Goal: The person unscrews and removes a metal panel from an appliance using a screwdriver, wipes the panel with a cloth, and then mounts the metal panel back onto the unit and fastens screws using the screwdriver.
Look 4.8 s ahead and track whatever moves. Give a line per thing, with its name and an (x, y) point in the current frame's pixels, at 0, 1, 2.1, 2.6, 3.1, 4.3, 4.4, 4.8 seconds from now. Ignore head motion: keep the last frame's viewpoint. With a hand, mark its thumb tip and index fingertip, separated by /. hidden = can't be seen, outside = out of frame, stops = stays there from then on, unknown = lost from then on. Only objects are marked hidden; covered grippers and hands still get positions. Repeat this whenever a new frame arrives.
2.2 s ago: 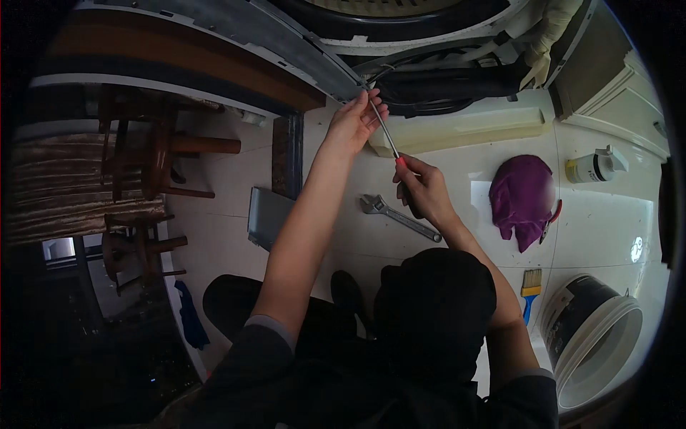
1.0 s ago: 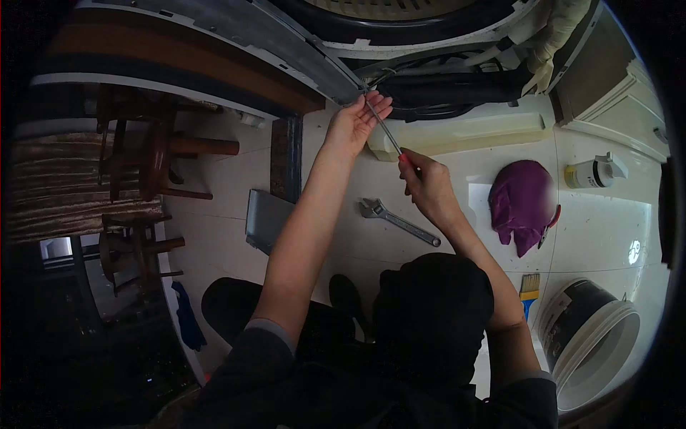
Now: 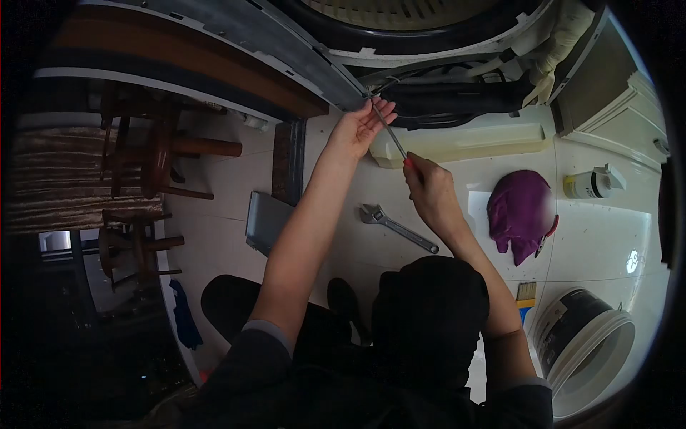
red and black screwdriver: (407, 161) (387, 164) (384, 160) (395, 152) (393, 154) (395, 163) stops
left hand: (368, 100)/(377, 99) (365, 97)/(374, 99) (368, 97)/(375, 100) (368, 94)/(374, 97) (379, 116)/(386, 112) (359, 94)/(361, 85) (356, 96)/(363, 87) (362, 98)/(369, 87)
right hand: (410, 166)/(412, 170) (385, 169)/(384, 172) (380, 164)/(376, 162) (395, 158)/(397, 155) (402, 150)/(391, 158) (392, 189)/(406, 179) (392, 188)/(408, 179) (385, 185)/(395, 189)

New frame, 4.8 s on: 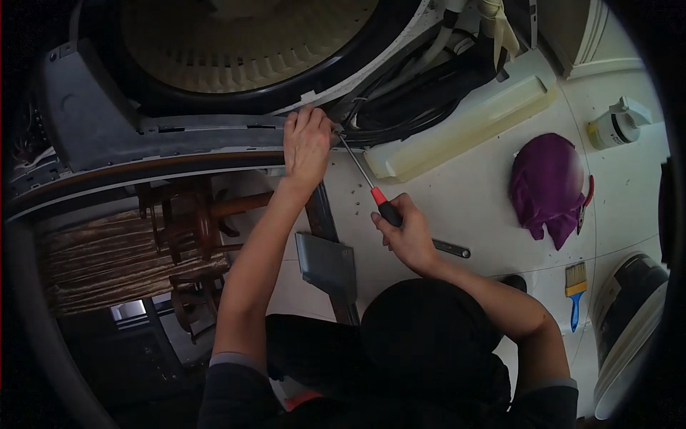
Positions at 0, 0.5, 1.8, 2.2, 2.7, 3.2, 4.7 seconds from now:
red and black screwdriver: (377, 194) (370, 199) (358, 206) (377, 185) (377, 185) (384, 195) (408, 186)
left hand: (330, 137)/(330, 125) (330, 136)/(332, 126) (330, 137)/(331, 126) (329, 135)/(330, 125) (331, 137)/(329, 125) (338, 145)/(340, 143) (395, 209)/(393, 204)
right hand: (373, 217)/(389, 216) (368, 211)/(366, 217) (354, 221)/(354, 226) (374, 206)/(373, 212) (382, 189)/(375, 200) (378, 208)/(384, 210) (397, 204)/(401, 209)

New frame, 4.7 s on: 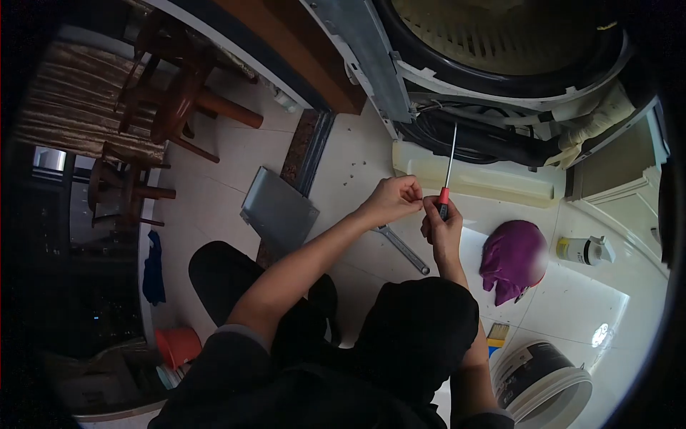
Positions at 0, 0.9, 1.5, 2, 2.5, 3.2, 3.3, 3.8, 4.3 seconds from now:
red and black screwdriver: (445, 193) (455, 203) (457, 142) (352, 107) (379, 148) (381, 111) (377, 111) (361, 89) (334, 62)
left hand: (420, 204)/(419, 198) (393, 116)/(396, 117) (395, 116)/(396, 118) (382, 117)/(385, 123) (337, 12)/(369, 16) outside outside outside outside
right hand: (428, 201)/(425, 207) (437, 209)/(437, 213) (438, 164)/(441, 168) (327, 113)/(343, 128) (368, 192)/(399, 152) (373, 174)/(405, 101) (370, 170)/(402, 97) (328, 136)/(368, 107) (315, 107)/(320, 103)

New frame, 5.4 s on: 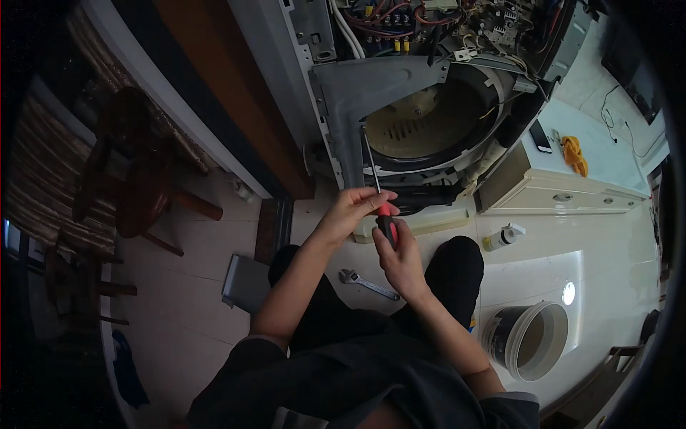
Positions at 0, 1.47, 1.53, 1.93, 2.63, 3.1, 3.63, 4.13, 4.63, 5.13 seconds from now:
left hand: (387, 196)/(397, 198) (381, 190)/(391, 191) (379, 190)/(390, 191) (391, 185)/(399, 182) (390, 188)/(395, 183) (380, 186)/(389, 181) (384, 184)/(393, 180) (383, 177)/(395, 173) (379, 180)/(394, 173) (379, 187)/(389, 174)
right hand: (379, 230)/(391, 220) (382, 220)/(377, 227) (385, 219)/(369, 227) (384, 219)/(397, 219) (399, 214)/(389, 226) (383, 222)/(377, 235) (399, 214)/(392, 228) (392, 215)/(384, 220) (381, 218)/(387, 218) (374, 223)/(386, 220)

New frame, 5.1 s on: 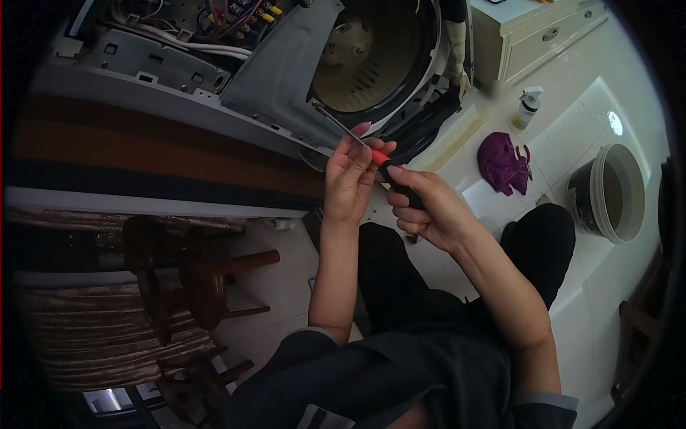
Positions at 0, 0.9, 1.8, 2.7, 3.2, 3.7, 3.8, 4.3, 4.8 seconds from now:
red and black screwdriver: (376, 157) (355, 172) (349, 174) (418, 156) (468, 125) (440, 155) (452, 167) (456, 185) (456, 188)
left hand: (361, 148)/(365, 128) (302, 182)/(309, 174) (309, 132)/(309, 107) (313, 142)/(307, 108) (317, 142)/(310, 110) (371, 230)/(360, 202) (376, 252)/(361, 231) (360, 323)/(363, 323) (353, 316)/(361, 320)
right hand: (379, 187)/(391, 174) (368, 199)/(387, 183) (372, 198)/(379, 176) (432, 164)/(425, 179) (477, 132)/(464, 138) (447, 157)/(450, 162) (462, 169)/(460, 166) (466, 188)/(455, 182) (468, 190)/(457, 179)

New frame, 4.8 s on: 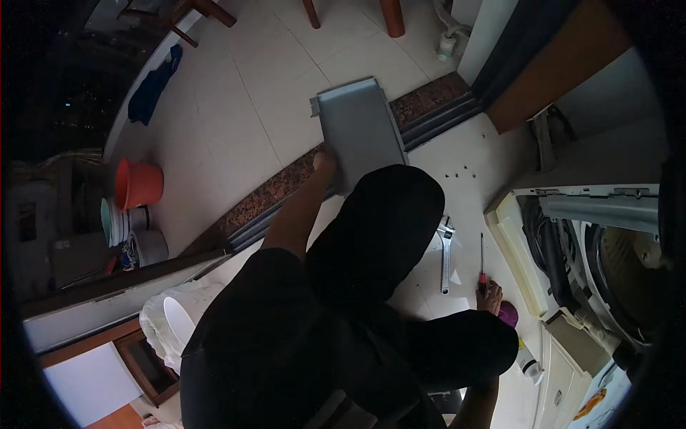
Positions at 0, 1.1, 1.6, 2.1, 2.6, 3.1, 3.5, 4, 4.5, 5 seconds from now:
gray metal panel with labels: (360, 133) (423, 38) (546, 341) (564, 360) (546, 349) (563, 367) (563, 363) (570, 368) (570, 394) (567, 404)
purple cloth: (507, 313) (507, 313) (507, 313) (507, 313) (507, 313) (507, 313) (507, 313) (497, 334) (542, 408) (532, 393)
left hand: (332, 143)/(327, 151) (351, 46)/(373, 67) (400, 201)/(458, 267) (485, 292)/(466, 304) (591, 377)/(579, 311) (560, 374)/(607, 325) (567, 387)/(596, 361) (571, 372)/(595, 353) (555, 383)/(578, 369) (555, 384)/(577, 374)
right hand: (478, 290)/(492, 280) (576, 233)/(587, 219) (631, 167)/(639, 134) (612, 292)/(625, 264) (561, 373)/(575, 351) (543, 369)/(554, 347) (540, 362)/(547, 341) (494, 341)/(501, 342) (530, 423)/outside (530, 397)/(539, 399)

